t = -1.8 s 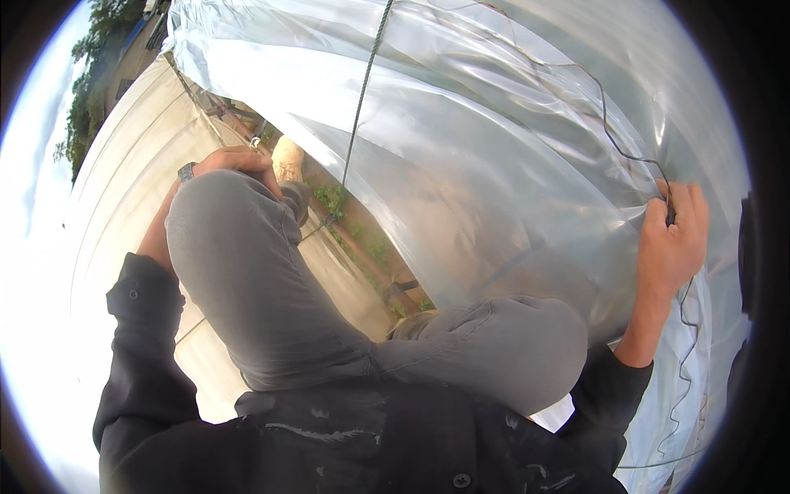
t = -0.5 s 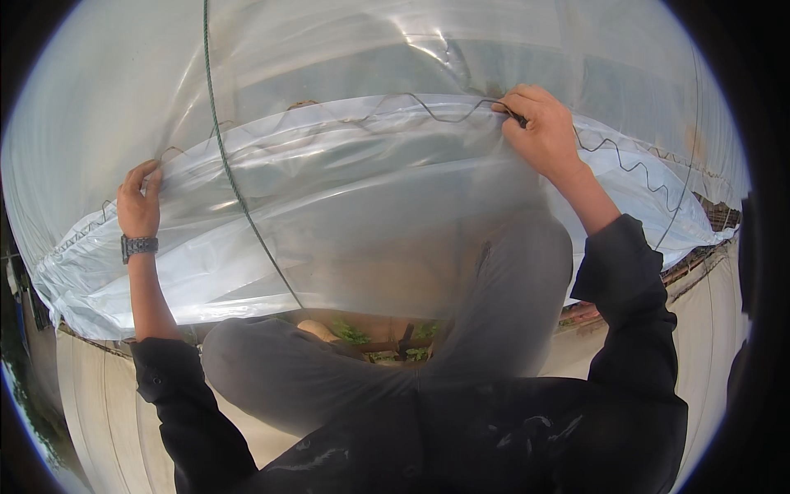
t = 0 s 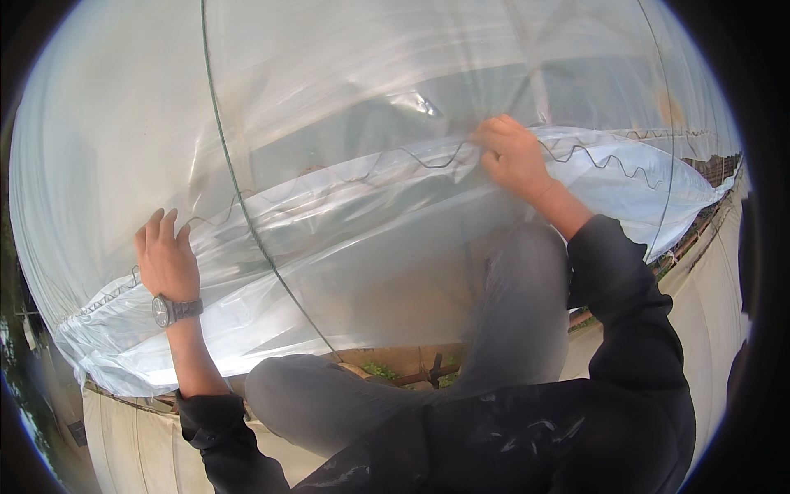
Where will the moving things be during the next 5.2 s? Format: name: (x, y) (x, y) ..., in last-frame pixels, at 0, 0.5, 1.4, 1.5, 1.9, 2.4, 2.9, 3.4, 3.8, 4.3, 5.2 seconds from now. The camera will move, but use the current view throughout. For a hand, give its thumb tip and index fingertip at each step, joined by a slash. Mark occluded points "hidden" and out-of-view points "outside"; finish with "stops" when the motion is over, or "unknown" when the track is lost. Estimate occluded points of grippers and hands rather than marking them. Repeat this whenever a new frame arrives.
dark zigzag spring wire: (438, 165) (471, 138) (511, 142) (513, 140) (512, 137) (490, 148) (453, 155) (377, 173) (321, 183) (298, 158) (299, 235)
translucent plastic film strip: (383, 241) (405, 231) (426, 218) (433, 220) (433, 224) (447, 217) (419, 223) (386, 243) (371, 248) (366, 251) (368, 267)
left hand: (186, 228)/(179, 214) (456, 133)/(449, 126) (461, 118)/(448, 119) (459, 116)/(447, 117) (459, 114)/(445, 116) (465, 119)/(456, 121) (233, 180)/(230, 177) (215, 250)/(203, 237) (224, 255)/(205, 238) stops
right hand: (490, 149)/(476, 139) (487, 150)/(471, 123) (552, 124)/(552, 118) (549, 118)/(552, 117) (546, 111)/(548, 108) (489, 133)/(489, 126) (496, 133)/(497, 126) (398, 170)/(386, 156) (331, 176)/(312, 159) (315, 131)/(319, 129) (322, 226)/(331, 237)

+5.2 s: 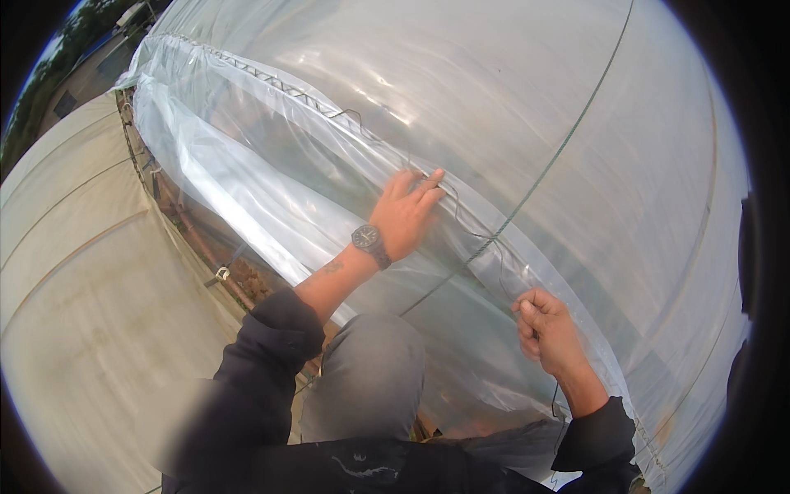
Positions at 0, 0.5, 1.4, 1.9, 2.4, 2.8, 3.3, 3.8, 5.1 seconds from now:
dark zigzag spring wire: (506, 282) (531, 254) (499, 225) (498, 234) (490, 236) (493, 236) (493, 237) (494, 240) (458, 196)
translucent plastic film strip: (457, 327) (458, 323) (431, 295) (417, 288) (417, 292) (439, 296) (382, 253) stops
left hand: (430, 214)/(441, 191) (380, 149)/(378, 139) (378, 130)/(394, 129) (379, 144)/(386, 154) (349, 111)/(355, 99) (346, 113)/(354, 108) (340, 109)/(344, 106) (333, 107)/(334, 104) (345, 110)/(346, 110)
right hand: (526, 298)/(521, 307) (558, 266)/(547, 278) (507, 232)/(505, 225) (512, 223)/(518, 223) (508, 223)/(515, 224) (505, 223)/(513, 225) (510, 221)/(516, 223) (508, 223)/(515, 226) (396, 153)/(389, 142)

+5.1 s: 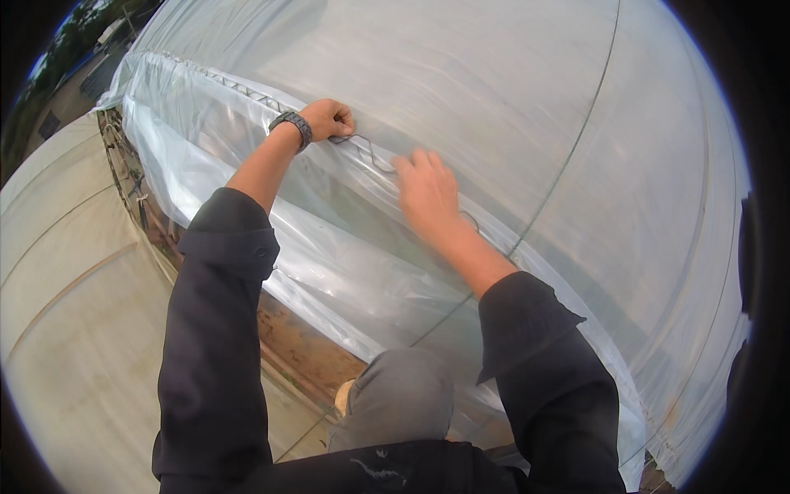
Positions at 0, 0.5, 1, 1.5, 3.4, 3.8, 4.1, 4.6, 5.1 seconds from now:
dark zigzag spring wire: (472, 220) (426, 225) (413, 235) (442, 228) (507, 261) (470, 272) (460, 275) (472, 273) (466, 278)
left hand: (347, 131)/(347, 131) (352, 129)/(350, 128) (352, 129)/(350, 127) (351, 129)/(350, 128) (408, 164)/(405, 161) (408, 163)/(406, 161) (408, 163)/(405, 160) (409, 176)/(406, 169) (405, 178)/(405, 167)
right hand: (409, 178)/(400, 168) (382, 194)/(366, 160) (371, 203)/(372, 163) (381, 186)/(380, 155) (446, 215)/(437, 187) (433, 231)/(429, 194) (429, 243)/(428, 200) stops

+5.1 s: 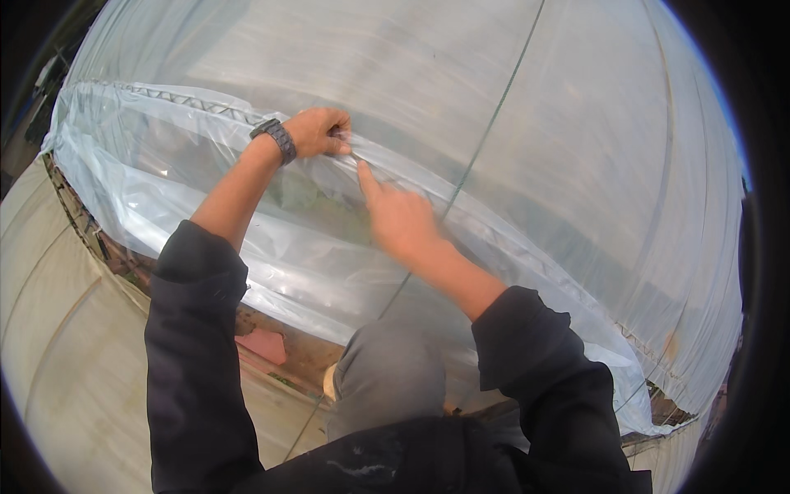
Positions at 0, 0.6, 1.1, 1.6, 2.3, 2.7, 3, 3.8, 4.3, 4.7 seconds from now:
dark zigzag spring wire: (426, 241) (456, 219) (479, 179) (496, 236) (540, 281) (527, 281) (512, 291) (576, 256) (579, 235) (557, 306)
left hand: (343, 149)/(341, 138) (344, 151)/(337, 138) (346, 151)/(340, 137) (344, 152)/(337, 139) (407, 172)/(402, 170) (406, 164)/(399, 165) (407, 163)/(402, 159) (416, 190)/(402, 169) (416, 194)/(398, 175) (415, 186)/(401, 166)
right hand: (380, 208)/(369, 166) (392, 196)/(399, 166) (403, 177)/(409, 154) (418, 184)/(425, 170) (486, 244)/(494, 225) (464, 221)/(473, 227) (450, 232)/(460, 247) (464, 219)/(485, 223) (467, 210)/(487, 209) (499, 254)/(508, 234)

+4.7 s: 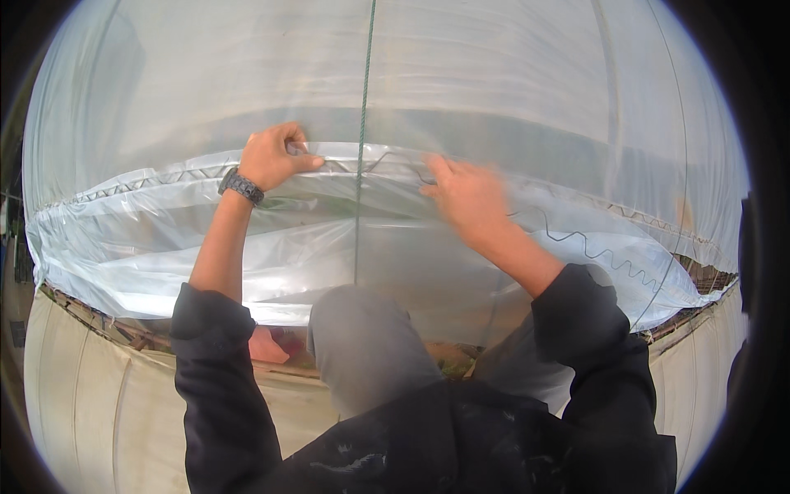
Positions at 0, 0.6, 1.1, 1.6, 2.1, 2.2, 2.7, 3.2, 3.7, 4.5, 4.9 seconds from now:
dark zigzag spring wire: (521, 212) (490, 256) (537, 184) (545, 161) (525, 106) (525, 107) (554, 205) (531, 251) (564, 213) (572, 129) (580, 153)
translucent plastic film strip: (420, 253) (420, 253) (420, 253) (420, 253) (420, 253) (420, 253) (420, 253) (420, 253) (420, 253) (420, 253) (450, 255)
left hand: (318, 158)/(298, 147) (369, 193)/(379, 181) (369, 186)/(382, 166) (412, 152)/(404, 151) (410, 153)/(402, 154) (409, 154)/(401, 155) (419, 156)/(410, 155) (439, 162)/(432, 160) (442, 163)/(434, 157) (460, 169)/(446, 160) (486, 169)/(476, 163)
right hand: (429, 183)/(429, 159) (419, 220)/(405, 178) (451, 184)/(456, 168) (443, 178)/(467, 172) (442, 152)/(464, 140) (443, 154)/(459, 141) (493, 180)/(493, 178) (483, 214)/(476, 178) (492, 188)/(494, 173) (507, 178)/(517, 155) (507, 184)/(517, 161)

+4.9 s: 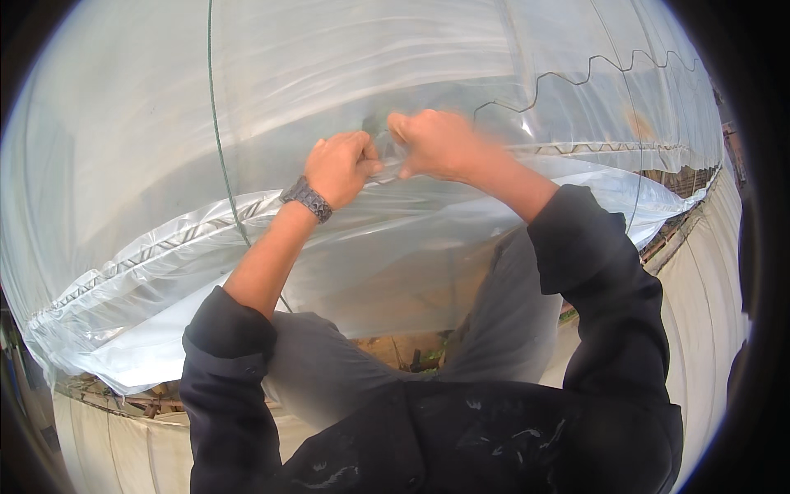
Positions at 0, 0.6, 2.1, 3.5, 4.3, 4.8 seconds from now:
dark zigzag spring wire: (484, 105) (480, 162) (483, 173) (532, 170) (529, 190) (529, 190)
translucent plastic film strip: (383, 253) (430, 246) (441, 246) (472, 241) (468, 245) (467, 254)
left hand: (380, 161)/(366, 158) (365, 163)/(358, 162) (356, 159)/(350, 156) (534, 161)/(539, 150) (523, 163)/(540, 150) (514, 159)/(539, 147)
right hand: (408, 169)/(410, 141) (529, 149)/(531, 141) (541, 127)/(547, 127) (554, 177)/(547, 171) (533, 289)/(533, 293) (533, 334)/(546, 328)

